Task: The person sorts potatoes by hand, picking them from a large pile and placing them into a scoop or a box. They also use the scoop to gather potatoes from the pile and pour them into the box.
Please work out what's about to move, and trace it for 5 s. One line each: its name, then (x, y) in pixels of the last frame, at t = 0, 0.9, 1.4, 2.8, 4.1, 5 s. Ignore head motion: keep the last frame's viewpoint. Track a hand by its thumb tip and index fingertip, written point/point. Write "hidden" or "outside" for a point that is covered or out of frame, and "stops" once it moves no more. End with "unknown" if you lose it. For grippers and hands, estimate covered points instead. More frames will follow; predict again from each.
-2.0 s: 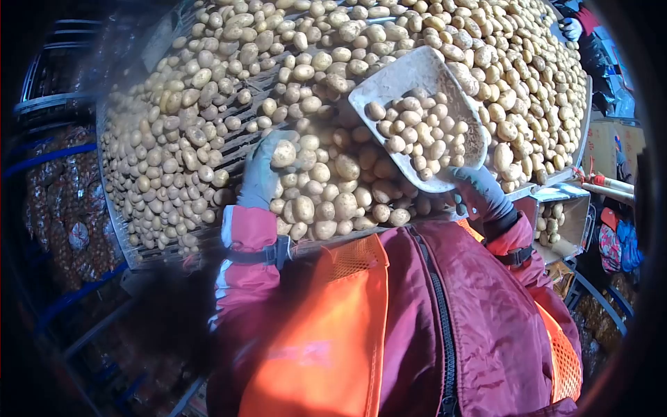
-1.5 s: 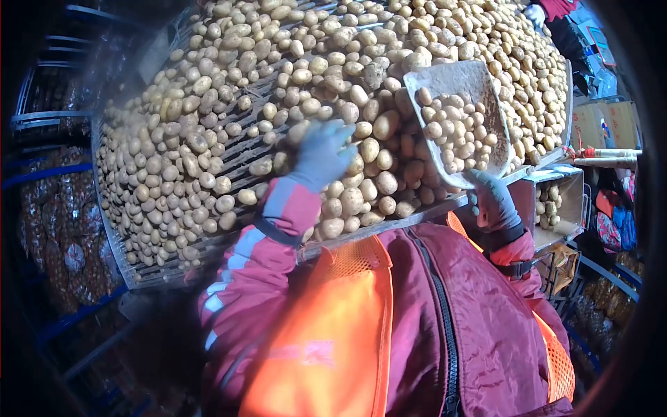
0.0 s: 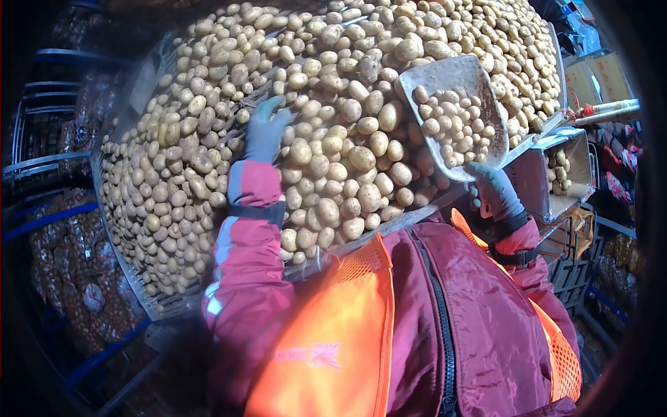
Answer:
white plastic scoop: (455, 116) (456, 115) (499, 121) (596, 201) (506, 115) (284, 196)
bunch of small potatoes: (454, 125) (456, 126) (495, 129) (593, 197) hidden hidden
left hand: (288, 112)/(287, 99) (299, 111)/(299, 103) (433, 103)/(433, 79) (430, 93)/(428, 67) (383, 117)/(388, 106) (261, 210)/(241, 201)
right hand: (472, 168)/(467, 174) (473, 165)/(468, 175) (506, 171)/(497, 182) (590, 205)/(588, 205) (514, 212)/(505, 201) (336, 259)/(336, 252)

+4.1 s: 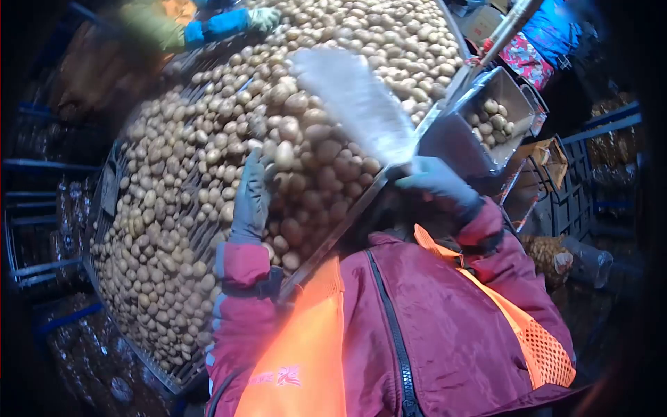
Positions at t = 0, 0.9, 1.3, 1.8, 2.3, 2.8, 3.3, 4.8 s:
white plastic scoop: (356, 106) (230, 249) (226, 222) (219, 280) (229, 274) (236, 247) (269, 189) (261, 107)
left hand: (252, 166)/(263, 153) (205, 266)/(197, 265) (202, 251)/(199, 247) (186, 268)/(175, 278) (202, 272)/(196, 267) (207, 238)/(219, 226) (239, 171)/(249, 162) (259, 91)/(244, 95)
right hand: (408, 186)/(398, 181) (284, 290)/(284, 285) (272, 260)/(275, 256) (270, 289)/(276, 284) (284, 276)/(285, 269) (298, 252)/(300, 248) (335, 188)/(339, 188) (331, 121)/(330, 120)

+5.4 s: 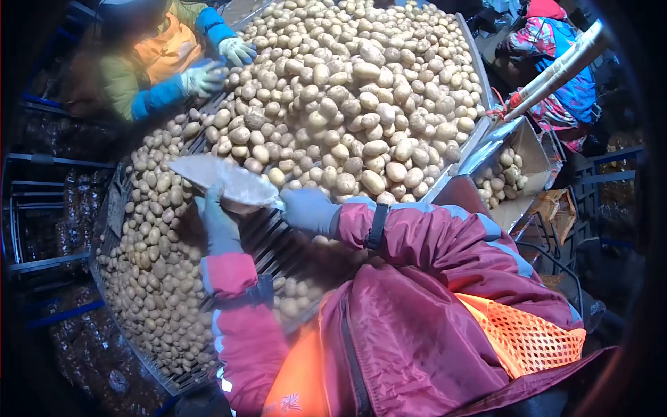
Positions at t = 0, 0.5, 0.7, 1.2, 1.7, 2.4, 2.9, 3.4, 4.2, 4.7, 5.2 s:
white plastic scoop: (226, 181) (211, 261) (209, 283) hidden hidden hidden (227, 256) stops
long pale potato: hidden hidden hidden (453, 102) (465, 132) (545, 264) hidden hidden hidden hidden hidden
large oval potato: hidden hidden hidden (384, 50) (429, 82) (540, 252) hidden hidden hidden hidden hidden
smooth pale potato: hidden hidden hidden hidden hidden hidden (445, 143) (408, 129) (537, 213) hidden hidden
left hand: (216, 186)/(207, 179) (200, 281)/(190, 268) (182, 281)/(168, 271) (373, 65)/(372, 49) (429, 91)/(415, 79) (393, 169)/(390, 160) (432, 149)/(416, 120) (391, 110)/(394, 120) (350, 96)/(339, 77) (344, 113)/(334, 96) (338, 157)/(327, 137)
right hand: (284, 216)/(287, 209) (361, 76)/(356, 62) (361, 73)/(354, 60) (449, 82)/(440, 86) (455, 109)/(446, 104) (550, 246)/(551, 240) (450, 128)/(437, 126) (421, 114)/(403, 116) (542, 204)/(539, 200) (524, 176)/(518, 170) (406, 145)/(400, 131)

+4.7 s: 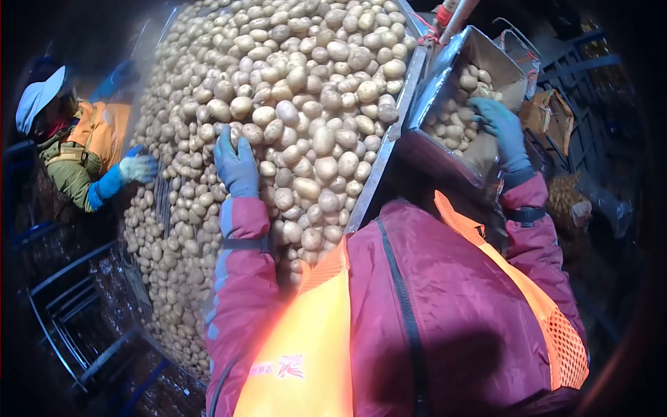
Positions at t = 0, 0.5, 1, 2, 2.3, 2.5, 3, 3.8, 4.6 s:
oval tan potato: hidden (313, 132) (376, 111) (320, 107) (314, 108) (334, 119) (414, 124) (495, 151) hidden
large pale potato: hidden hidden hidden hidden (253, 85) (302, 102) (384, 94) (480, 121) hidden
oval tan potato: hidden hidden hidden hidden hidden hidden hidden (318, 151) (327, 138)
left hand: (244, 139)/(227, 126) (253, 190)/(235, 175) (297, 122)/(284, 99) (230, 82)/(221, 79) (242, 88)/(246, 73) (300, 123)/(292, 98) (251, 85)/(243, 82) (315, 132)/(327, 123) (317, 115)/(333, 112)
right hand: (486, 110)/(477, 103) (316, 140)/(306, 126) (360, 94)/(351, 97) (298, 91)/(289, 97) (290, 82)/(278, 98) (311, 93)/(300, 107) (396, 95)/(378, 92) (489, 122)/(476, 120) (480, 105)/(472, 96)

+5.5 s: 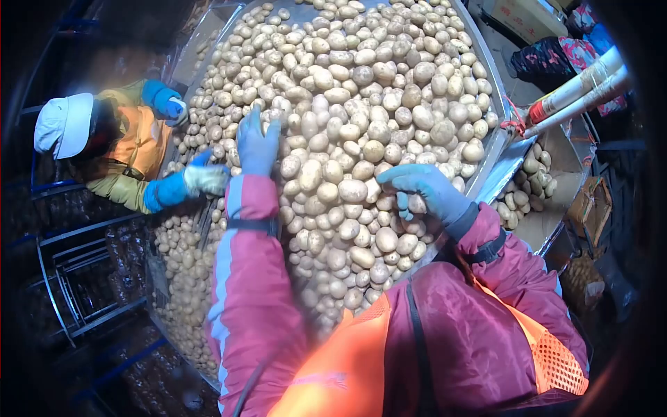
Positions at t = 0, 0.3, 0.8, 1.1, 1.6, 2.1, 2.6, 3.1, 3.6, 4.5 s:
oval tan potato: (417, 203) (408, 205) (414, 206) (419, 212) (491, 258) (525, 341) hidden hidden hidden hidden
round brownish potato: hidden hidden hidden hidden (297, 220) (370, 251) (424, 289) (434, 265) (404, 205) (474, 258)
oval pale potato: hidden hidden hidden hidden hidden hidden hidden hidden (339, 218) (455, 231)
left hand: (281, 123)/(262, 105) (297, 126)/(288, 112) (236, 142)/(237, 141) (260, 139)/(256, 136) (289, 191)/(300, 174) (380, 240)/(388, 214) (428, 275)/(437, 257) (366, 206)/(363, 179) (324, 212)/(338, 196) (335, 226)/(336, 203)
right hand: (401, 193)/(385, 186) (392, 195)/(374, 189) (397, 193)/(383, 193) (403, 199)/(389, 195) (494, 236)/(475, 231) (535, 329)/(534, 320) (466, 295)/(456, 281) (424, 250)/(416, 252) (420, 184)/(394, 185) (468, 239)/(451, 228)

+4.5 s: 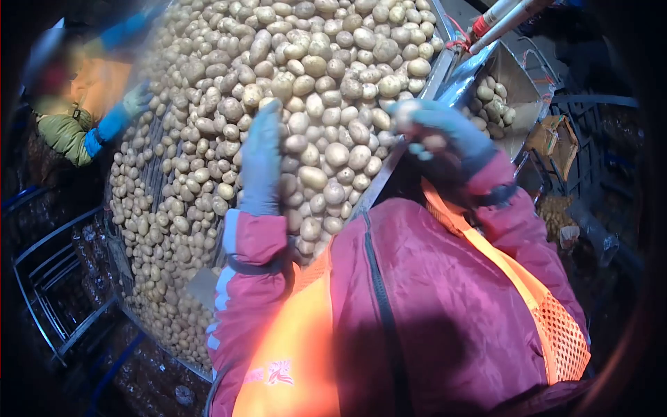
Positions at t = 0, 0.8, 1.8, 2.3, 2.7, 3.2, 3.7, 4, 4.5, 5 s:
oblong speckled potato: hidden hidden hidden hidden (344, 9) (383, 51) (415, 66) (493, 109) (384, 66) hidden
oblong yellow potato: hidden hidden hidden hidden (260, 20) (287, 15) (382, 50) (474, 98) (362, 64) hidden
left hand: (275, 120)/(277, 105) (325, 69)/(295, 42) (292, 165)/(253, 154) (296, 153)/(256, 143) (280, 82)/(256, 65) (296, 30)/(276, 12) (307, 82)/(292, 60) (255, 48)/(242, 37) (253, 86)/(235, 75) (300, 97)/(276, 77)
right hand: (422, 117)/(402, 116) (329, 83)/(317, 82) outside (353, 13)/(358, 7) outside/(329, 9) (364, 32)/(346, 37) (391, 44)/(375, 53) (481, 78)/(475, 87) (368, 46)/(356, 54) (307, 70)/(301, 83)

